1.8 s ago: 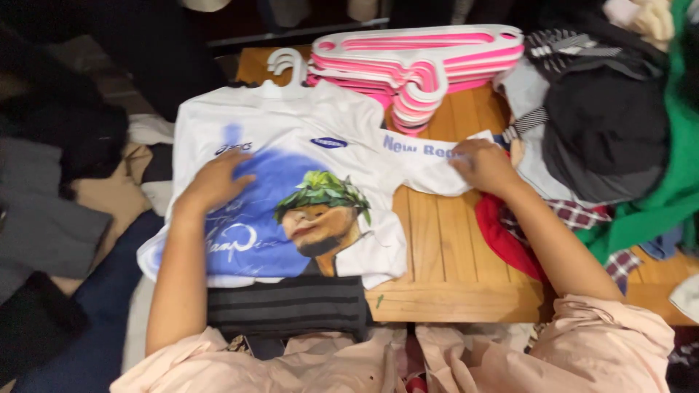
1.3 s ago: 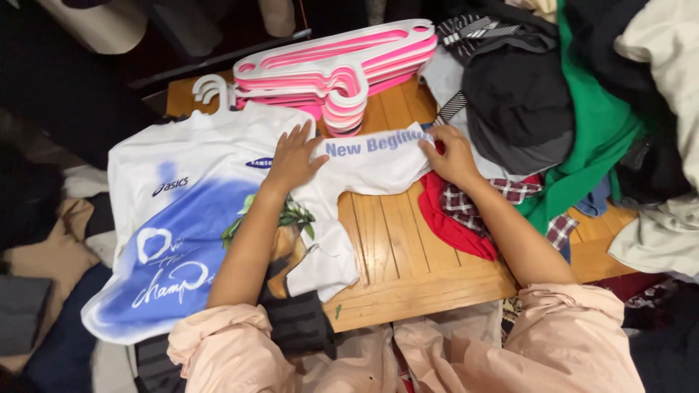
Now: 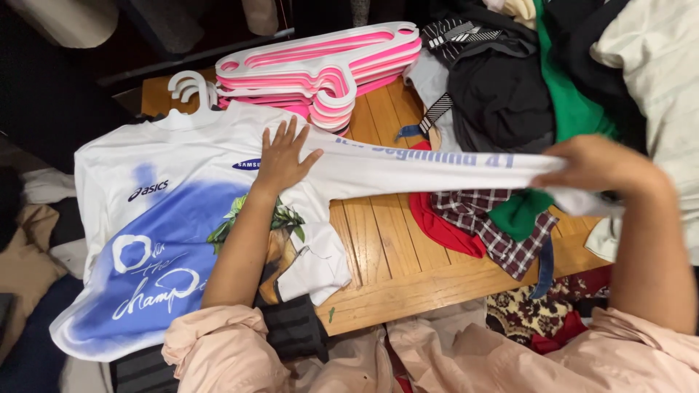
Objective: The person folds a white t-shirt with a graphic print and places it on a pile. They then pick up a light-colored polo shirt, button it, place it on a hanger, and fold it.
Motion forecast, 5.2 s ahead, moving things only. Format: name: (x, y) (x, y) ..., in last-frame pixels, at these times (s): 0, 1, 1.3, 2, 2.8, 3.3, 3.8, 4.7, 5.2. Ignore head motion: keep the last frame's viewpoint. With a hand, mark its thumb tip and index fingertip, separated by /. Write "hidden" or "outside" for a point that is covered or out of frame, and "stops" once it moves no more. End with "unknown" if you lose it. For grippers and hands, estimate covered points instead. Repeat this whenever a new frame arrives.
white graphic t-shirt: (200, 213) (198, 216) (204, 221) (225, 213) (229, 222) (228, 219) (221, 206) (223, 201) (183, 184)
left hand: (320, 152)/(308, 125) (335, 121)/(337, 93) (242, 107)/(239, 86) (111, 193)/(88, 186) (147, 239)/(131, 248) (123, 285)/(125, 281) (26, 194)/(34, 194) (128, 274)/(131, 274) outside
right hand: (537, 184)/(537, 171) (328, 104)/(343, 119) (286, 145)/(296, 137) (295, 141)/(302, 134) (331, 210)/(330, 198) (337, 212)/(336, 208) (347, 89)/(354, 78) (340, 188)/(345, 183) (354, 122)/(347, 118)

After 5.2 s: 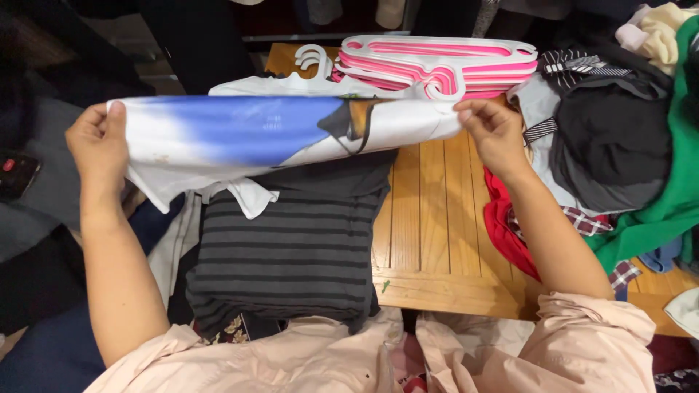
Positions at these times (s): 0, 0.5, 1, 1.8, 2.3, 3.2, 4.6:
white graphic t-shirt: (295, 129) (293, 147) (283, 199) (294, 211) (304, 200) (306, 189) (333, 190)
left hand: (118, 104)/(124, 113) (109, 150)/(109, 148) (45, 207)/(45, 209) (126, 240)/(129, 230) (255, 136)/(260, 127) (272, 140)/(269, 131) (369, 145)/(358, 119)
right hand: (462, 113)/(457, 108) (451, 181)/(444, 172) (432, 276)/(422, 268) (387, 301)/(386, 298) (390, 176)/(390, 169) (396, 137)/(394, 131) (392, 206)/(386, 183)

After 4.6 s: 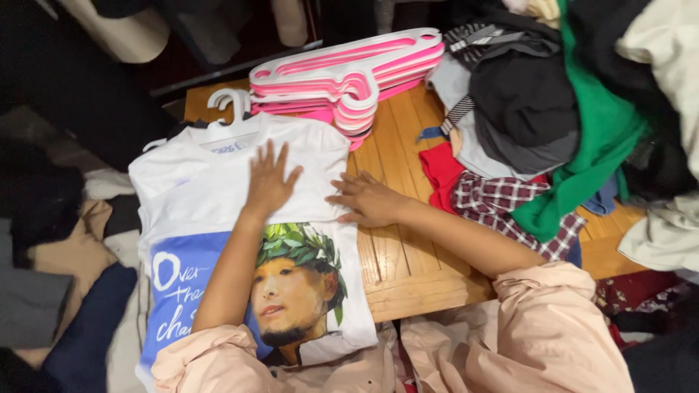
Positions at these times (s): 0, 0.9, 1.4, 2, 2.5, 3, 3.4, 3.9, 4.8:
white graphic t-shirt: (249, 238) (200, 221) stops
pale gray-green polo shirt: (672, 98) (672, 98) (672, 98) outside (599, 130) (416, 202) (363, 219) (371, 222) (363, 224)
left hand: (302, 168)/(285, 145) (566, 105)/(594, 67) (637, 55)/(676, 11) (592, 4)/outside (422, 34)/(443, 23) (271, 104)/(287, 110) (236, 155)/(247, 155) (268, 148)/(275, 142) (356, 157)/(352, 156)
right hand: (339, 222)/(329, 200) (681, 148)/outside outside outside (491, 183)/(477, 177) (338, 239)/(329, 234) (277, 264)/(269, 255) (301, 213)/(291, 206) (360, 153)/(357, 148)

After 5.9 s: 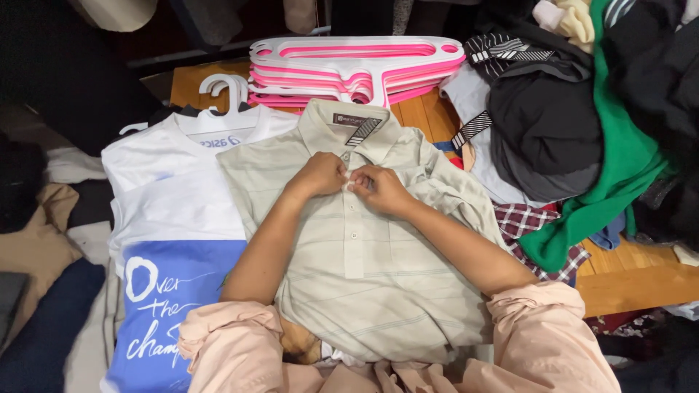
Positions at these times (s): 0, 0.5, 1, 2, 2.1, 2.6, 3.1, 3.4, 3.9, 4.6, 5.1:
left hand: (342, 177)/(343, 179) (346, 170)/(350, 170) (346, 177)/(351, 171) (352, 182)/(362, 167) (348, 184)/(357, 174) (354, 207)/(362, 204) (356, 193)/(347, 194) (357, 184)/(355, 185) (351, 197)/(352, 194) (360, 195)/(363, 192) (362, 200)/(366, 196)
right hand: (352, 188)/(352, 179) (353, 183)/(359, 177) (355, 183)/(357, 182) (362, 174)/(358, 178) (366, 169)/(362, 174) (384, 170)/(380, 180) (363, 205)/(364, 204) (362, 194)/(364, 193) (361, 200)/(359, 200) (366, 197)/(369, 199) (370, 188)/(367, 195)

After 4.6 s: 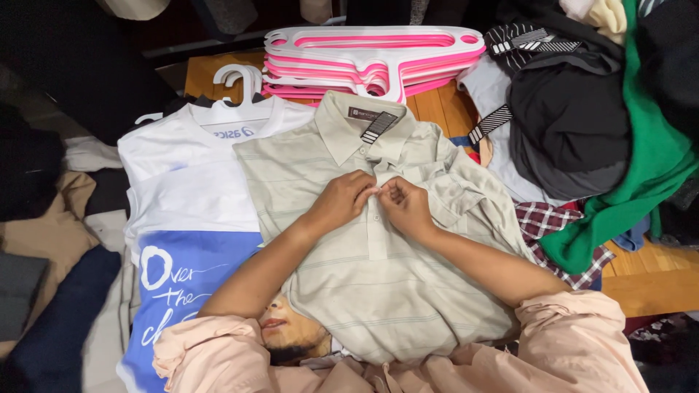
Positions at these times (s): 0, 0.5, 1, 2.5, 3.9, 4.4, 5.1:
left hand: (375, 190)/(378, 187) (377, 196)/(381, 191) (368, 196)/(369, 194) (373, 203)/(374, 196) (370, 202)/(373, 196) (374, 200)/(375, 194) (374, 205)/(371, 203)
right hand: (380, 193)/(383, 194) (384, 184)/(381, 190) (401, 183)/(415, 193) (379, 206)/(380, 198) (381, 207)/(384, 210) (380, 210)/(379, 211) (385, 208)/(386, 207)

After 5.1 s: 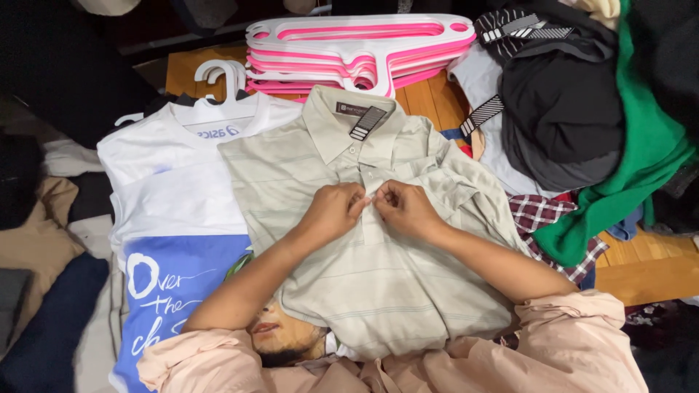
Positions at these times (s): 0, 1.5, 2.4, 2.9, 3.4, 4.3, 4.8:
left hand: (367, 202)/(364, 200) (355, 179)/(356, 153) (305, 146)/(315, 120) (311, 134)/(312, 115) (302, 138)/(304, 110) (297, 130)/(307, 115) (297, 133)/(310, 112)
right hand: (378, 204)/(380, 203) (373, 192)/(359, 163) (439, 113)/(436, 100) (369, 145)/(365, 127) (373, 161)/(371, 154) (392, 89)/(390, 79) (372, 96)/(376, 86)

